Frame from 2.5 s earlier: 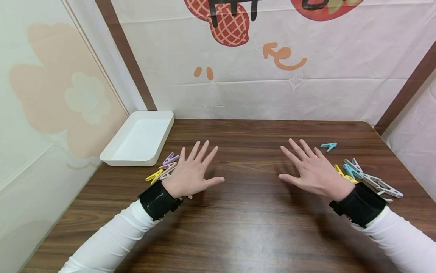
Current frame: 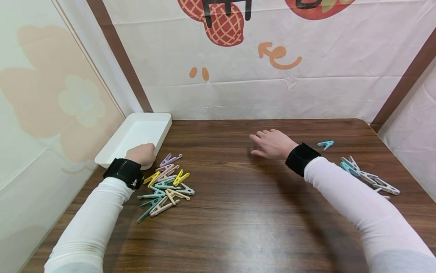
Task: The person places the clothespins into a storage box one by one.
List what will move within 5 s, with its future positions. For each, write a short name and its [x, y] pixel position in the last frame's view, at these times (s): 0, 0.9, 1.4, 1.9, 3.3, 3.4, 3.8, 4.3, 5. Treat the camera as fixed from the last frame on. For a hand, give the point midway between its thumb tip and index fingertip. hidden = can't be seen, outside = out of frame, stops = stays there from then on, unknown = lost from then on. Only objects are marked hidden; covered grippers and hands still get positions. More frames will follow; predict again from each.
white rectangular storage tray: [135, 139] [146, 138] [152, 138] [159, 137] [178, 138] [179, 138] [184, 137] [195, 137] [217, 139]
left hand: [143, 155] [146, 158] [149, 162] [150, 164] [148, 160] [148, 160] [151, 157] [161, 154] [183, 155]
right hand: [243, 145] [231, 145] [225, 147] [216, 144] [203, 150] [205, 150] [210, 148] [216, 153] [240, 157]

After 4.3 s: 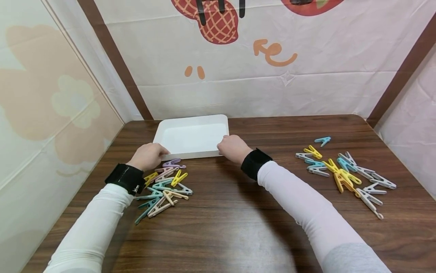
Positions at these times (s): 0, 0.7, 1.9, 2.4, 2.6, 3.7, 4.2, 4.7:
white rectangular storage tray: [191, 137] [213, 138] [247, 148] [251, 154] [252, 156] [252, 158] stops
left hand: [157, 155] [179, 155] [212, 168] [215, 176] [215, 178] [202, 151] [201, 157] [201, 158]
right hand: [213, 152] [238, 156] [274, 171] [279, 180] [279, 182] [281, 185] stops

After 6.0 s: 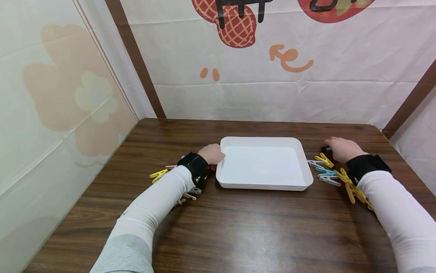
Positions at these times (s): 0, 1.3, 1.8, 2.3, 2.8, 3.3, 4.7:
light blue clothespin: [330, 149] [295, 132] [285, 143] [282, 146] [282, 148] [286, 149] [286, 149]
right hand: [321, 150] [285, 136] [276, 147] [274, 149] [275, 150] [285, 140] [307, 149]

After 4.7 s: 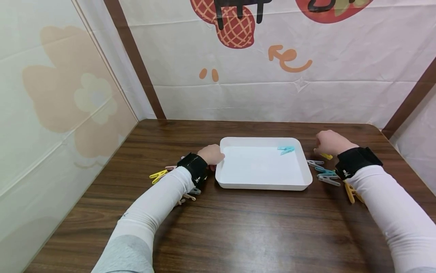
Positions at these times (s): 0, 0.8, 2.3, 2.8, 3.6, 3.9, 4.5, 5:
yellow clothespin: [326, 155] [282, 147] [288, 155] stops
gray clothespin: [315, 164] [315, 164] [315, 164] [315, 164] [315, 160] [316, 161] [304, 144] [286, 157]
right hand: [307, 149] [271, 151] [279, 150] [299, 153] [305, 162] [307, 163] [295, 148] [279, 161]

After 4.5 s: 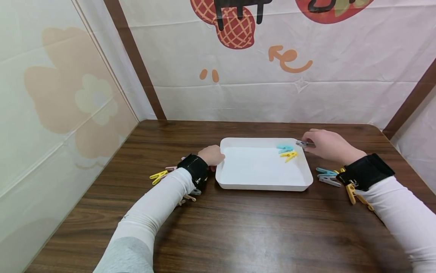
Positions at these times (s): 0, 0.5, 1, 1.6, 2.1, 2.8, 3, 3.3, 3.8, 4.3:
gray clothespin: [305, 144] [286, 157] [288, 166] [289, 163] stops
light blue clothespin: [326, 172] [326, 172] [326, 172] [326, 172] [326, 172] [319, 169] [321, 168] [322, 167] [320, 163] [312, 150]
right hand: [295, 148] [279, 162] [281, 167] [281, 165] [295, 155] [303, 171] [305, 171] [309, 169] [307, 166] [296, 154]

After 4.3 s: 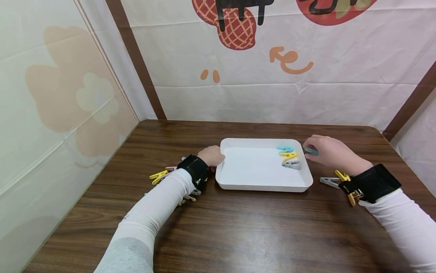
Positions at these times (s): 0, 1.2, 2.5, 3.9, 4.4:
light blue clothespin: [312, 151] [289, 169] stops
gray clothespin: [330, 181] [330, 181] [330, 181] [327, 173] [296, 164]
right hand: [296, 155] [278, 173] [312, 177] [319, 177] [290, 168]

